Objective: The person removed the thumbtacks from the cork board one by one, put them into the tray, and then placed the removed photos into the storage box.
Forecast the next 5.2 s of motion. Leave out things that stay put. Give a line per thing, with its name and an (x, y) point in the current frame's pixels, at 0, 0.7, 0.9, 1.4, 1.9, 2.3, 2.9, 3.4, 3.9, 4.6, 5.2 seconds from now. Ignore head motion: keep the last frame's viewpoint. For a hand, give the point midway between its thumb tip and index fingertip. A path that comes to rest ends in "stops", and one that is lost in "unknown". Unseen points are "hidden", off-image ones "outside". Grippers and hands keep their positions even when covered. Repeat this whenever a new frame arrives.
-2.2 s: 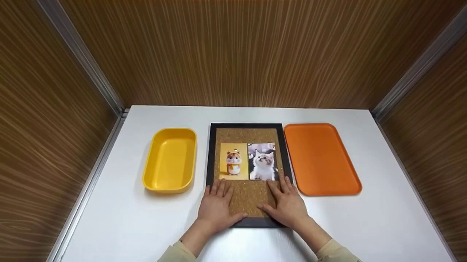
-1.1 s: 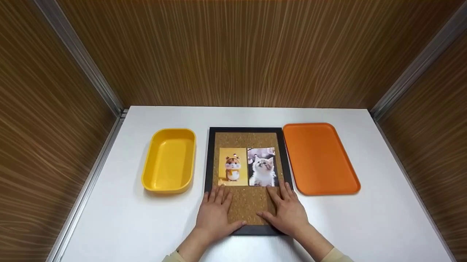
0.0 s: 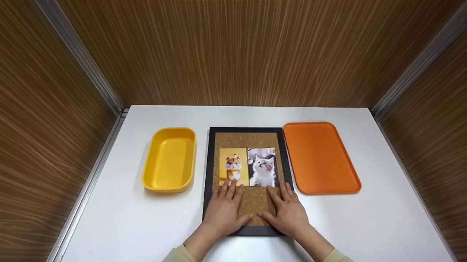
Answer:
left hand: (251, 198) (262, 184) (261, 184) (261, 188) stops

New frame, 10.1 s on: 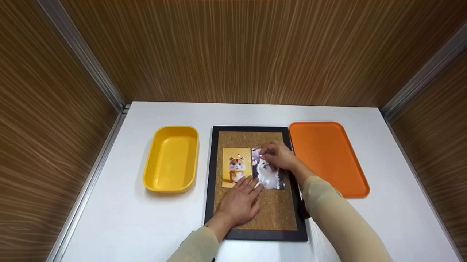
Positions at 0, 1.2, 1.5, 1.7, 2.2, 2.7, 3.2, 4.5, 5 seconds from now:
small metal thumbtack: (261, 155) (262, 155) (262, 155) (262, 155) (261, 155) (262, 155) (264, 151) (288, 141) (297, 142)
right hand: (265, 154) (266, 155) (266, 155) (266, 154) (266, 154) (266, 154) (268, 149) (293, 140) (302, 140)

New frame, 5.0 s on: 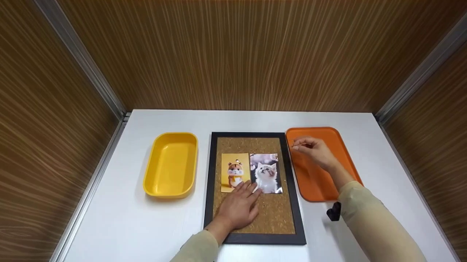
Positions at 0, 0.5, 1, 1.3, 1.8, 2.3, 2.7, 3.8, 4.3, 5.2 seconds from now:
small metal thumbtack: (293, 146) (302, 149) (309, 153) (311, 155) (312, 160) (311, 163) (309, 165) (309, 167) stops
right hand: (298, 145) (307, 147) (313, 151) (316, 153) (316, 157) (314, 160) (313, 162) (312, 161) (313, 161) (313, 152)

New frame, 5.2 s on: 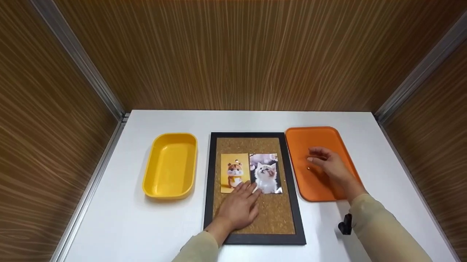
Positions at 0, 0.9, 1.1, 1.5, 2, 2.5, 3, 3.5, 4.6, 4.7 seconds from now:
right hand: (313, 152) (292, 147) (287, 148) (283, 149) (280, 149) (279, 150) (279, 150) (279, 147) (278, 155) (278, 157)

